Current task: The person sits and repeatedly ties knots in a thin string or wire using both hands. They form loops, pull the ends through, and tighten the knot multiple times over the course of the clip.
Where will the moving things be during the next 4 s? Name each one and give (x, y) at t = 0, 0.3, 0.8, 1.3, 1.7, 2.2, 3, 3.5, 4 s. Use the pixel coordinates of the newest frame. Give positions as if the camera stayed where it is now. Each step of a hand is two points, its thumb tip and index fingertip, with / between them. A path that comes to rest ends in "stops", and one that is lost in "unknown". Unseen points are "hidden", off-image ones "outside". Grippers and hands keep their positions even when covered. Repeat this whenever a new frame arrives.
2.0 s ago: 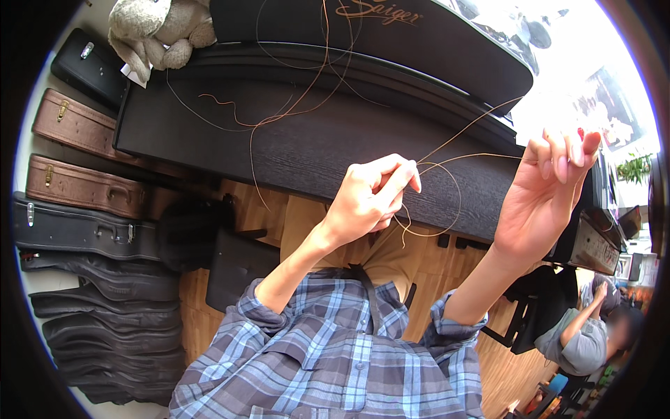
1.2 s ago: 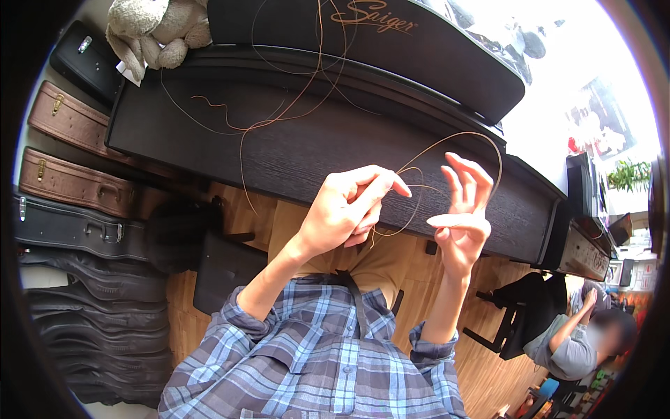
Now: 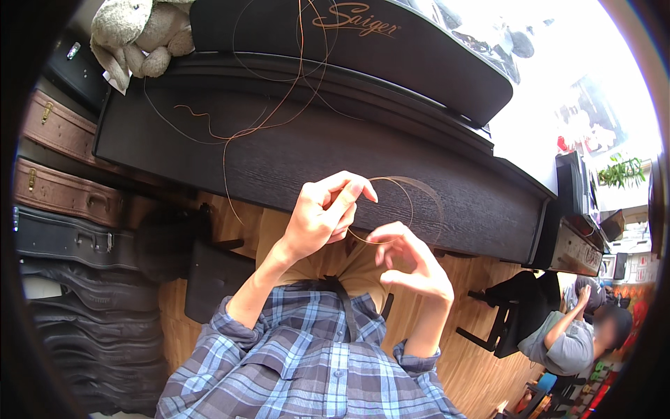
thin bronze guitar string: (402, 186) (402, 217) (393, 236) (350, 211) (316, 163) (323, 156) (401, 181) (393, 168) (401, 169)
left hand: (358, 185)/(372, 199) (366, 209)/(372, 223) (360, 227)/(364, 239) (327, 209)/(328, 216) (286, 162)/(288, 173) (291, 153)/(297, 169) (363, 183)/(373, 202) (354, 172)/(367, 191) (356, 177)/(371, 193)
right hand: (381, 273)/(381, 240) (408, 243)/(449, 194) (440, 251)/(457, 209) (521, 235)/(515, 249) (537, 248)/(531, 257) (495, 286)/(497, 290) (399, 225)/(398, 213) (396, 235)/(407, 231) (374, 226)/(408, 194)

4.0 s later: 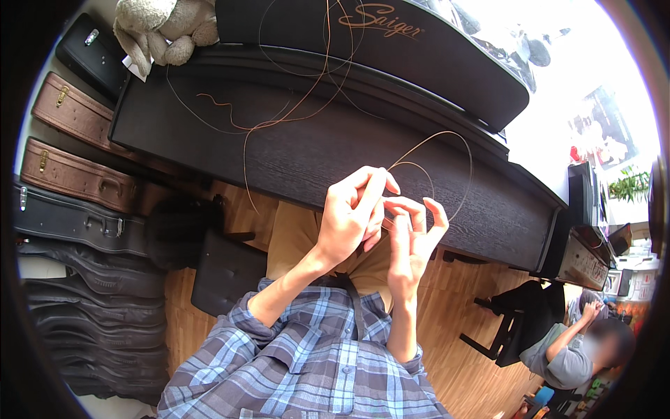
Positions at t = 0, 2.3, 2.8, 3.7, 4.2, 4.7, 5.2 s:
thin bronze guitar string: (423, 170) (405, 177) (358, 119) (417, 162) (413, 151) (401, 146) (395, 136)
left hand: (379, 175)/(392, 192) (346, 164)/(358, 183) (296, 119)/(316, 137) (384, 165)/(391, 180) (372, 153)/(381, 173) (347, 139)/(361, 160) (339, 136)/(355, 155)
right hand: (393, 225)/(428, 196) (451, 266)/(431, 275) (473, 305)/(468, 314) (424, 171)/(426, 168) (405, 192)/(403, 191) (402, 214)/(431, 181) (430, 221)/(434, 195)

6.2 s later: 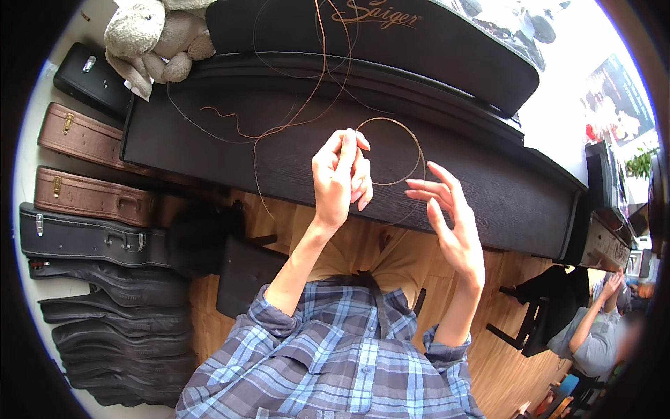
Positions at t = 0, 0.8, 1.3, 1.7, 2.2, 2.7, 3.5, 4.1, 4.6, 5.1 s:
thin bronze guitar string: (410, 132) (417, 154) (407, 166) (409, 169) (403, 172) (400, 172) (401, 170) (406, 169) (405, 163) (404, 163)
left hand: (346, 132)/(365, 149) (369, 142)/(387, 151) (397, 157)/(397, 159) (391, 159)/(391, 162) (391, 158)/(391, 160) (386, 155)/(390, 160) (380, 149)/(385, 157) (389, 157)/(388, 162) (381, 152)/(385, 158) (378, 150)/(384, 157)
right hand: (424, 204)/(430, 166) (423, 166)/(417, 181) (408, 173)/(405, 182) (425, 170)/(425, 156) (402, 192)/(408, 175) (391, 193)/(393, 192) (402, 206)/(400, 203) (395, 201)/(395, 196) (382, 190)/(392, 184) (384, 186)/(405, 179)

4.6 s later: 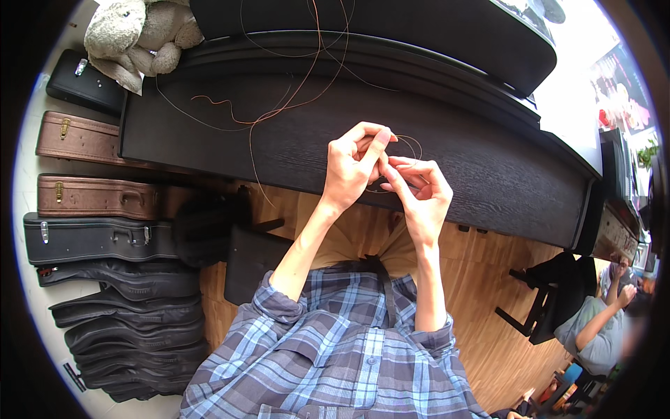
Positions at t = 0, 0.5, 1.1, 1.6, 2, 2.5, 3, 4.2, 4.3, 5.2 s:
thin bronze guitar string: (412, 145) (411, 144) (409, 149) (407, 148) (411, 157) (398, 142) (396, 139) (405, 144) (406, 144) (395, 162)
left hand: (386, 133)/(391, 139) (382, 131)/(389, 138) (378, 133)/(388, 142) (374, 129)/(385, 139) (391, 138)/(393, 146) (372, 123)/(378, 133) (375, 124)/(380, 134) (388, 132)/(391, 142) (388, 132)/(391, 142) (387, 140)/(391, 138)
right hand: (388, 174)/(398, 167) (390, 169)/(413, 161) (393, 170)/(390, 156) (399, 176)/(398, 169) (418, 195)/(421, 200) (441, 299)/(439, 305) (529, 246)/(519, 245) (432, 149)/(415, 144) (440, 149)/(424, 143) (387, 150)/(378, 141)

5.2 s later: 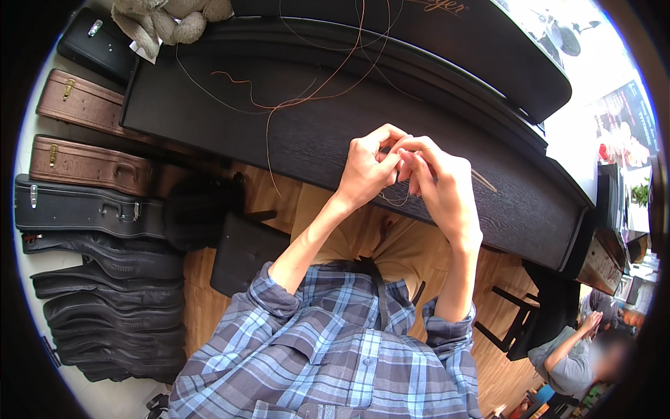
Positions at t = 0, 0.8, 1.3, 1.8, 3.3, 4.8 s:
thin bronze guitar string: (410, 168) (424, 150) (420, 149) (418, 146) (417, 142) (411, 143)
left hand: (404, 146)/(408, 144) (406, 134)/(407, 143) (400, 131)/(402, 140) (399, 130)/(401, 141) (381, 123)/(388, 133) (379, 120)/(383, 128)
right hand: (406, 154)/(399, 145) (396, 209)/(463, 168) (371, 202)/(397, 173) (375, 234)/(392, 213) (371, 199)/(371, 199) (477, 305)/(478, 300)

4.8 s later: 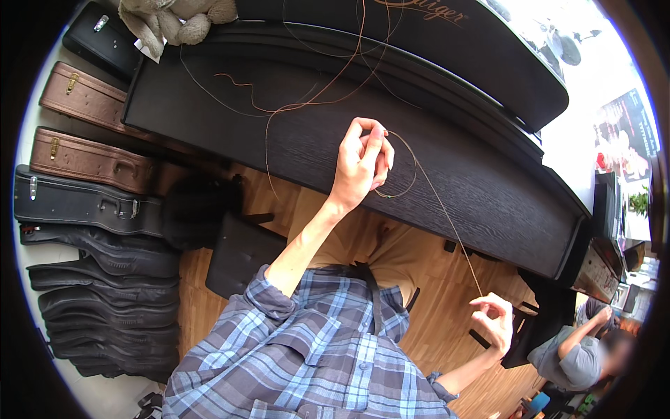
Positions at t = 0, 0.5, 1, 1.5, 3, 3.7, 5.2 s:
thin bronze guitar string: (409, 150) (420, 145) (426, 151) (422, 153) (420, 150) (421, 148) (410, 141)
left hand: (378, 127)/(382, 134) (389, 132)/(390, 140) (398, 141)/(397, 148) (395, 138)/(396, 146) (387, 137)/(390, 145) (386, 134)/(390, 141) (374, 125)/(379, 134)
right hand: (471, 311)/(473, 306) (461, 283)/(454, 285) (448, 181)/(437, 164) (413, 186)/(429, 176) (412, 191)/(431, 160) (413, 187)/(429, 154) (406, 305)/(421, 288)

